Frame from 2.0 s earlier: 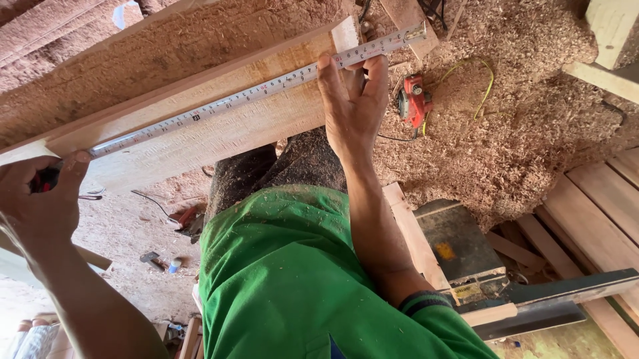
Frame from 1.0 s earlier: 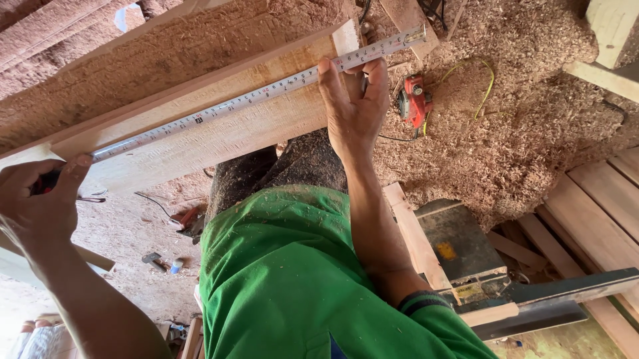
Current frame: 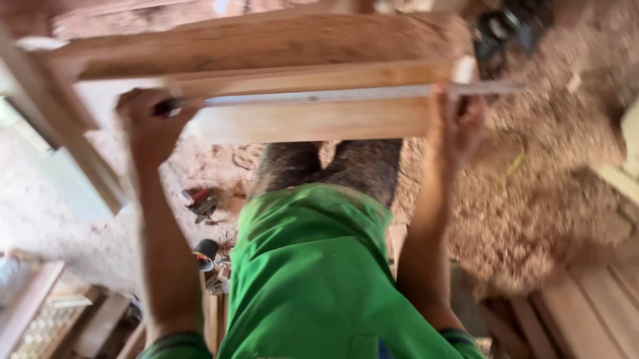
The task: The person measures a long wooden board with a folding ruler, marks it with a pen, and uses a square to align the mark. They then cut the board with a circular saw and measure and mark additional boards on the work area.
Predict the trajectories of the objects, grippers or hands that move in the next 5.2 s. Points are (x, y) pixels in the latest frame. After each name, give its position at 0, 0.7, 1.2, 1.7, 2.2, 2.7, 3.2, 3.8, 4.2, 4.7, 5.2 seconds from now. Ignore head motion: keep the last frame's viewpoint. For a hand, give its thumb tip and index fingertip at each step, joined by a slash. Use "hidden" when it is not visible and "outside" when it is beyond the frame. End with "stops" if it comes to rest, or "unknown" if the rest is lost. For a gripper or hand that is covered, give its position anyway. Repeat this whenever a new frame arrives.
tape measure: (334, 96) (339, 90) (343, 92) (346, 94) (347, 95) (342, 96) (340, 96) (321, 101) stops
left hand: (200, 110)/(175, 106) (203, 94)/(192, 93) (207, 95)/(183, 99) (209, 92)/(188, 86) (201, 90)/(197, 91) (194, 91)/(196, 97) (188, 92)/(188, 92) (159, 109)/(158, 102) (155, 108)/(152, 103) (158, 104)/(152, 97) (159, 104)/(152, 95)
right hand: (438, 87)/(451, 86) (472, 80)/(489, 70) (510, 78)/(530, 74) (517, 80)/(547, 74) (505, 85)/(529, 73) (494, 86)/(509, 79) (469, 86)/(509, 75) (435, 91)/(459, 81) (427, 96)/(451, 86) (426, 92)/(440, 100) (427, 92)/(441, 100)

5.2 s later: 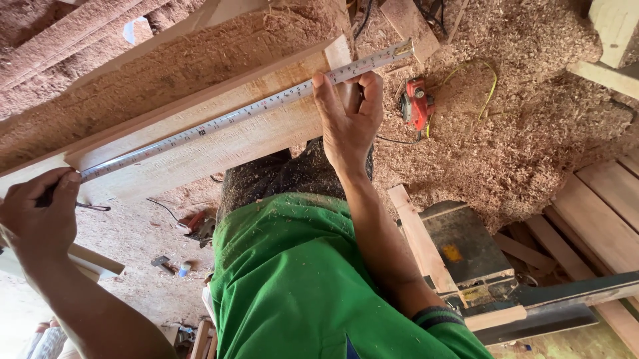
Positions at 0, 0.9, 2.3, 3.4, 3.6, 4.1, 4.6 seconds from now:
tape measure: (228, 120) (235, 89) (234, 94) (243, 145) (246, 148) (248, 147) (246, 141)
left hand: (74, 176)/(64, 169) (92, 152)/(76, 147) (89, 154)/(75, 148) (99, 201)/(91, 197) (100, 203)/(91, 200) (98, 205)/(91, 201) (95, 199)/(87, 198)
right hand: (319, 81)/(341, 82) (347, 80)/(382, 67) (388, 77)/(389, 72) (357, 103)/(362, 128) (358, 105)/(365, 133) (358, 104)/(370, 136) (355, 102)/(357, 126)

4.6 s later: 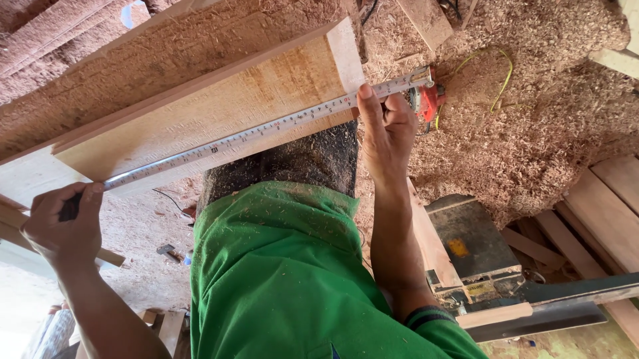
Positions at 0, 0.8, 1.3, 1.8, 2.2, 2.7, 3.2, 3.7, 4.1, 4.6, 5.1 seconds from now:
tape measure: (250, 135) (244, 121) (245, 122) (246, 121) (248, 115) (256, 102) (257, 99) (260, 94) (258, 92) (252, 88) (250, 80)
left hand: (96, 193)/(88, 192) (84, 184)/(75, 183) (84, 182)/(76, 181) (90, 185)/(82, 180) (104, 167)/(94, 170) (112, 151)/(105, 146) (125, 144)/(112, 149) (133, 136)/(122, 148) (130, 134)/(119, 145) (126, 132)/(112, 140) (114, 131)/(99, 136)
right hand: (366, 93)/(367, 120) (365, 77)/(362, 103) (366, 77)/(360, 97) (371, 77)/(366, 95) (348, 80)/(376, 80) (369, 62)/(411, 43) (402, 45)/(445, 37) (412, 33)/(451, 28) (402, 37)/(447, 25) (389, 31)/(431, 31) (371, 29)/(414, 25)

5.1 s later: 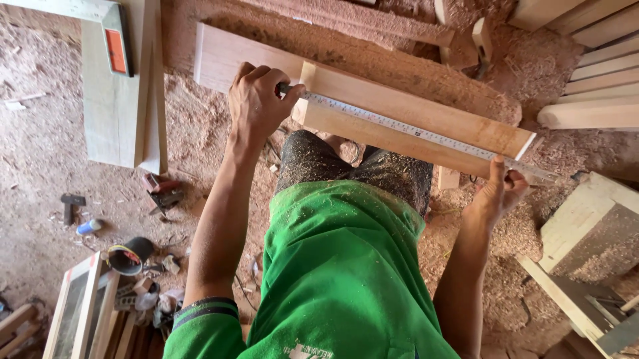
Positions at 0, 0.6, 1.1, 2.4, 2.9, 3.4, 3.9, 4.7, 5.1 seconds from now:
tape measure: (417, 133) (417, 123) (420, 122) (407, 120) (280, 109) (262, 126) (288, 126) (360, 156) (311, 131)
short wooden board: (409, 122) (409, 122) (409, 122) (409, 122) (398, 120) (537, 57) (481, 71) (477, 80) (477, 80)
left hand: (298, 90)/(283, 84) (300, 83)/(285, 78) (302, 79)/(286, 77) (288, 83)/(280, 85) (246, 151)/(249, 153) (251, 165)/(253, 166) (242, 153)/(242, 154) (259, 129)/(255, 121) (141, 91)/(138, 87)
right hand: (495, 158)/(513, 173) (496, 148)/(513, 160) (498, 145)/(517, 155) (489, 146)/(504, 154) (491, 146)/(500, 138) (578, 136)/(606, 131) (543, 147)/(546, 155) (447, 181)/(435, 179) (447, 177)/(434, 177)

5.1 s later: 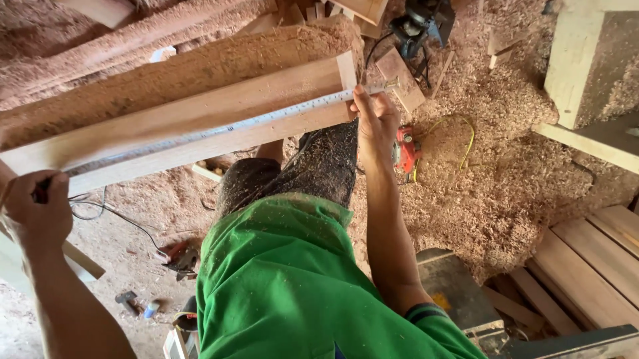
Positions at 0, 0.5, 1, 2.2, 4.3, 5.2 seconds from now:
tape measure: (215, 132) (217, 132) (227, 136) (234, 130) (227, 107) (224, 107)
left hand: (60, 189)/(56, 187) (49, 179)/(37, 179) (50, 185)/(38, 187) (31, 191)/(36, 197) (80, 137)/(79, 147) (83, 129)/(82, 129)
right hand: (361, 92)/(353, 99) (357, 94)/(369, 120) (368, 96)/(362, 102) (368, 87)/(364, 94) unknown

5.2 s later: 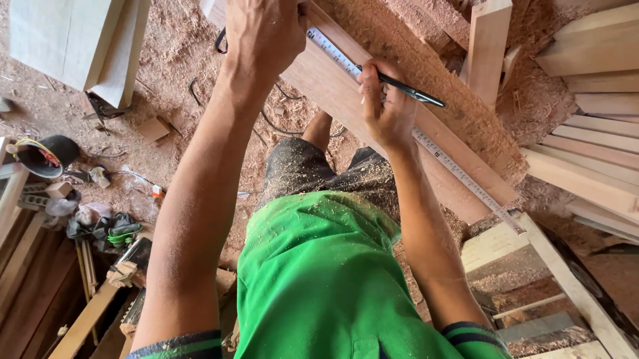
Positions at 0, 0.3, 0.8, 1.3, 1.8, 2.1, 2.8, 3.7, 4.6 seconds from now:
tape measure: (417, 136) (418, 135) (395, 114) (369, 111) (370, 114) (370, 116) (405, 130) (407, 134) (411, 124)
black pen: (401, 87) (399, 87) (452, 118) (465, 168) (474, 201) (474, 202) (486, 195) (504, 215) (505, 205)
left hand: (300, 2)/(300, 1) (297, 2)/(299, 5) (298, 4)/outside outside outside outside outside (286, 18)/(281, 21) (283, 2)/(282, 5)
right hand: (368, 73)/(365, 69) (369, 73)/(365, 66) (427, 109)/(420, 102) (469, 206)/(459, 204) (474, 196)/(453, 194) (474, 196)/(453, 195) (481, 193)/(473, 195) (500, 206)/(492, 213) (505, 191)/(494, 199)

